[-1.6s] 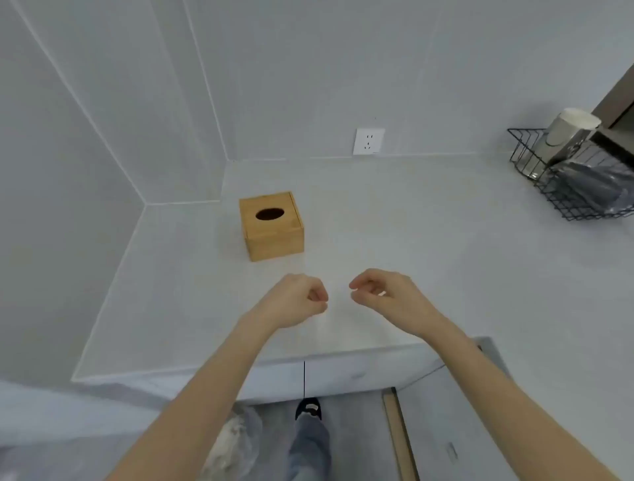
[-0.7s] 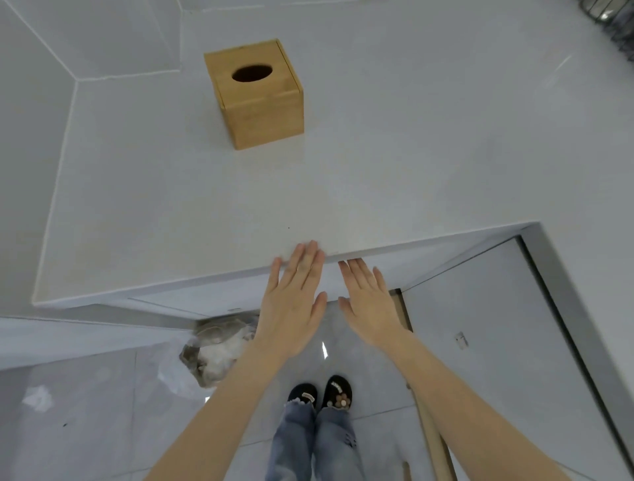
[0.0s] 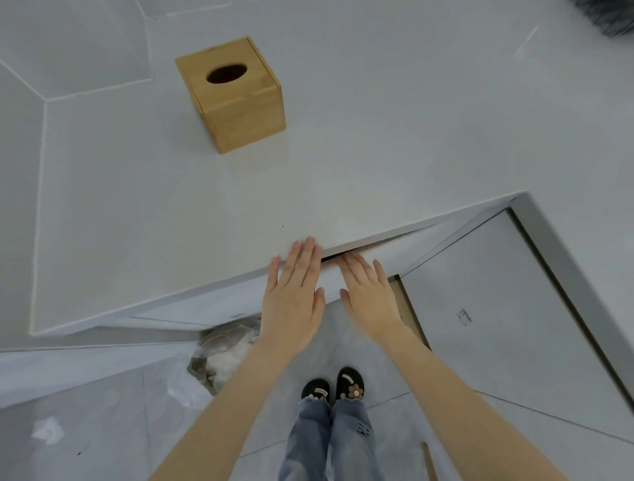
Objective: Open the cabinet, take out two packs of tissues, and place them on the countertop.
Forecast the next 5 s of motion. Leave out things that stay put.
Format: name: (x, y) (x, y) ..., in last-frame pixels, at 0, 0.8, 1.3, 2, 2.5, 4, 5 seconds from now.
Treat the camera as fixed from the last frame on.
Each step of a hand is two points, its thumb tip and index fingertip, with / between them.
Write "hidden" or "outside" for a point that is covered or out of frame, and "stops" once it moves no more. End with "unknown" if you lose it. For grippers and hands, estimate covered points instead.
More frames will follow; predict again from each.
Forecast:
white cabinet door: (386, 260) (425, 290) (449, 303) (485, 306) stops
white tissue stack: hidden hidden hidden hidden hidden (411, 264) (481, 105)
clear plastic bag: hidden hidden hidden hidden hidden (410, 277) (439, 134)
left hand: (317, 286)/(312, 247) (372, 267)/(367, 229) (392, 265)/(392, 229) (375, 266)/(382, 228) (368, 258)/(372, 222) (382, 257)/(375, 224) (376, 141)/(359, 138)
right hand: (345, 293)/(343, 264) (417, 348)/(410, 345) (485, 363)/(490, 324) (483, 348)/(492, 322) (438, 255)/(433, 247) (424, 260)/(432, 259) (479, 75)/(460, 83)

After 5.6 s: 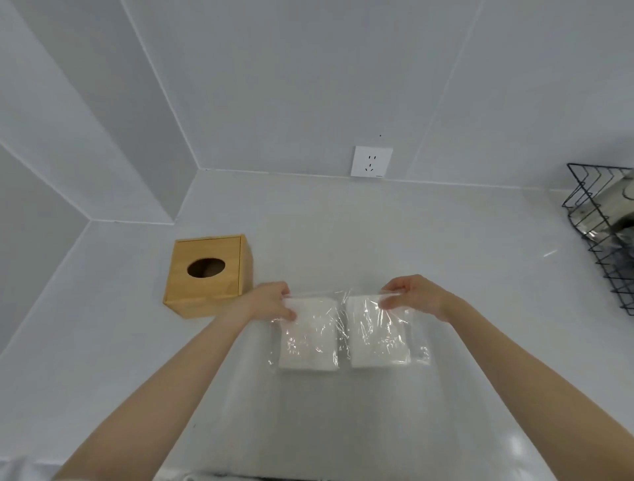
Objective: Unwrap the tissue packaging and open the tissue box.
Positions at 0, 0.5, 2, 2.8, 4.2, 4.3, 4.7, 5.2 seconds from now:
white tissue stack: (309, 334) (308, 333) (306, 293) (303, 297) (307, 293) (306, 289) (311, 250) (311, 240)
white tissue stack: (377, 330) (374, 330) (366, 299) (367, 304) (366, 300) (366, 296) (367, 254) (367, 239)
clear plastic bag: (347, 331) (347, 333) (336, 298) (335, 316) (338, 333) (339, 331) (335, 314) (340, 304)
left hand: (296, 318)/(289, 301) (302, 306)/(308, 272) (299, 333)/(297, 319) (297, 334)/(300, 335) (293, 331)/(305, 308) (303, 306)/(313, 289) (310, 239)/(307, 235) (299, 213)/(290, 203)
right hand: (378, 307)/(378, 298) (375, 301)/(372, 270) (361, 329)/(362, 312) (382, 355)/(372, 354) (376, 337)/(369, 316) (373, 317)/(368, 299) (380, 247)/(381, 246) (392, 222)/(395, 213)

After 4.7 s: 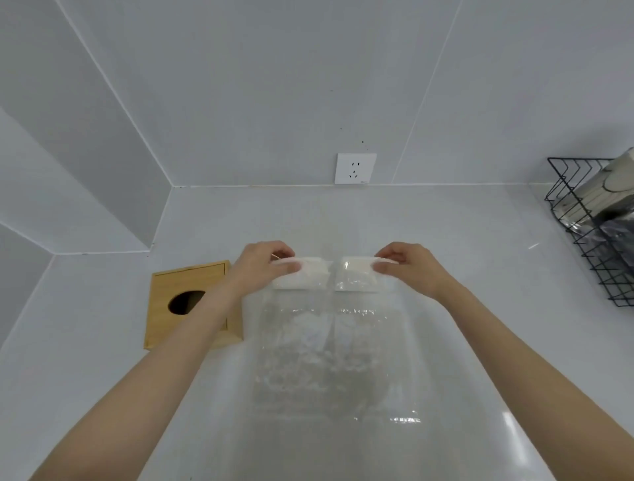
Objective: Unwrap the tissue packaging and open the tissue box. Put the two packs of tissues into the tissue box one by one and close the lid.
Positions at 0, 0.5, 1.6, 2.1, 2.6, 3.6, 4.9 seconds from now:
wooden tissue box with hinged lid: (190, 305) (190, 305) (190, 305) (195, 307) (211, 307) (208, 292) (208, 291)
white tissue stack: (301, 274) (300, 253) (284, 280) stops
white tissue stack: (361, 274) (358, 254) (350, 273) stops
clear plastic bag: (332, 337) (335, 323) (327, 334) (327, 334) (327, 334) (327, 334) (330, 328)
left hand: (299, 262)/(295, 256) (285, 230)/(274, 220) (254, 257)/(254, 253) (183, 344)/(156, 289) (191, 341)/(176, 286) (173, 229)/(175, 263) (298, 387)/(303, 384)
right hand: (374, 265)/(374, 262) (382, 232)/(384, 222) (307, 240)/(299, 242) (211, 338)/(210, 284) (226, 345)/(243, 321) (236, 241)/(232, 251) (327, 389)/(323, 381)

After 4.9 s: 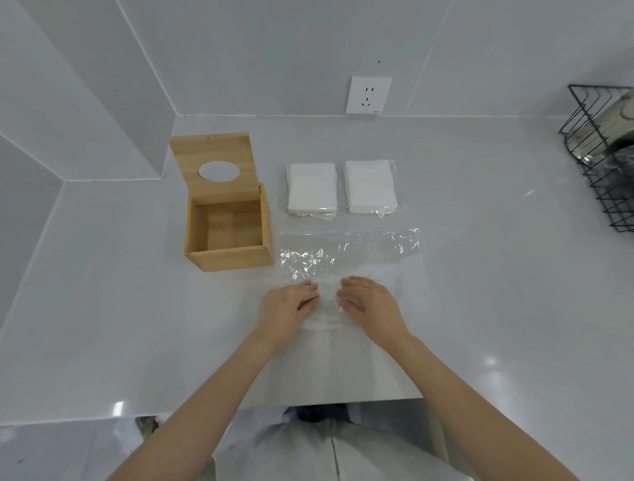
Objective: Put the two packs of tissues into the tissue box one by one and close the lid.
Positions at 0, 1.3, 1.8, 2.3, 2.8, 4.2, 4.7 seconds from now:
white tissue stack: (312, 188) (312, 188) (312, 188) (313, 215) (345, 269) (322, 293) (224, 208)
clear plastic bag: (345, 248) (372, 274) (373, 271) (368, 272) (352, 281) (347, 273) (347, 273)
left hand: (316, 298)/(320, 297) (302, 280)/(301, 275) (307, 284)/(306, 278) (305, 277)/(306, 273) (294, 281)/(295, 285) (288, 241)/(304, 267) (205, 191)/(211, 193)
right hand: (343, 301)/(338, 295) (344, 285)/(343, 270) (333, 234)/(341, 229) (327, 233)/(340, 235) (367, 267)/(365, 269) (348, 267)/(332, 261) (259, 199)/(264, 200)

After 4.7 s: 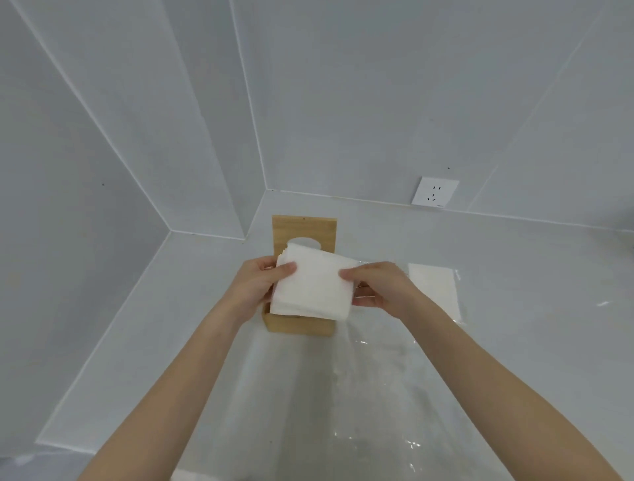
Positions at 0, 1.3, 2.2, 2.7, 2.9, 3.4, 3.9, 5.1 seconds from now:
white tissue stack: (314, 283) (304, 296) (304, 298) (304, 298) (303, 298) (310, 295) (303, 295) (303, 295)
left hand: (295, 263)/(298, 264) (278, 286)/(273, 297) (272, 302)/(281, 278) (269, 298)/(276, 281) (270, 296)/(275, 284) (289, 284)/(285, 278) (417, 414)/(414, 372) (438, 402)/(444, 397)
right hand: (339, 277)/(341, 277) (327, 301)/(331, 299) (330, 307)/(332, 287) (336, 301)/(333, 289) (338, 307)/(335, 289) (334, 289)/(334, 276) (417, 380)/(415, 353) (424, 416)/(418, 394)

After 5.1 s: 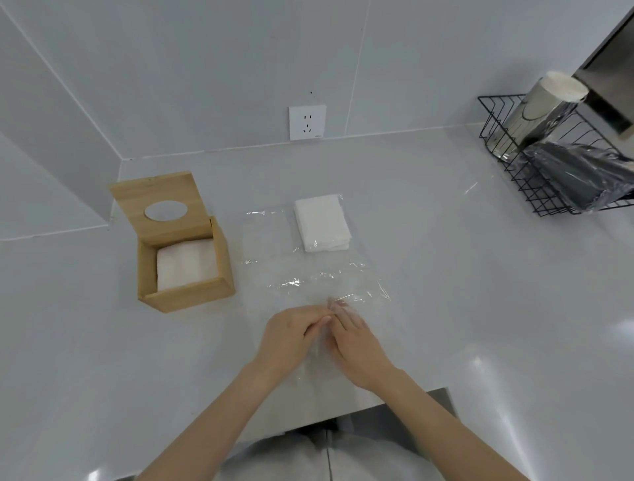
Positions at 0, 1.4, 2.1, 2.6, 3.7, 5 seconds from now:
white tissue stack: (322, 223) (322, 245) (324, 305) (314, 257) (315, 294) (180, 253)
clear plastic bag: (309, 288) (307, 316) (312, 308) (305, 268) (305, 257) (305, 257)
left hand: (330, 316)/(339, 311) (291, 291)/(288, 278) (291, 287)/(290, 277) (280, 276)/(271, 261) (266, 262)/(281, 279) (139, 239)/(140, 242)
right hand: (329, 333)/(326, 316) (330, 256)/(346, 259) (336, 317)/(339, 313) (319, 265)/(326, 262) (339, 283)/(317, 279) (197, 229)/(207, 231)

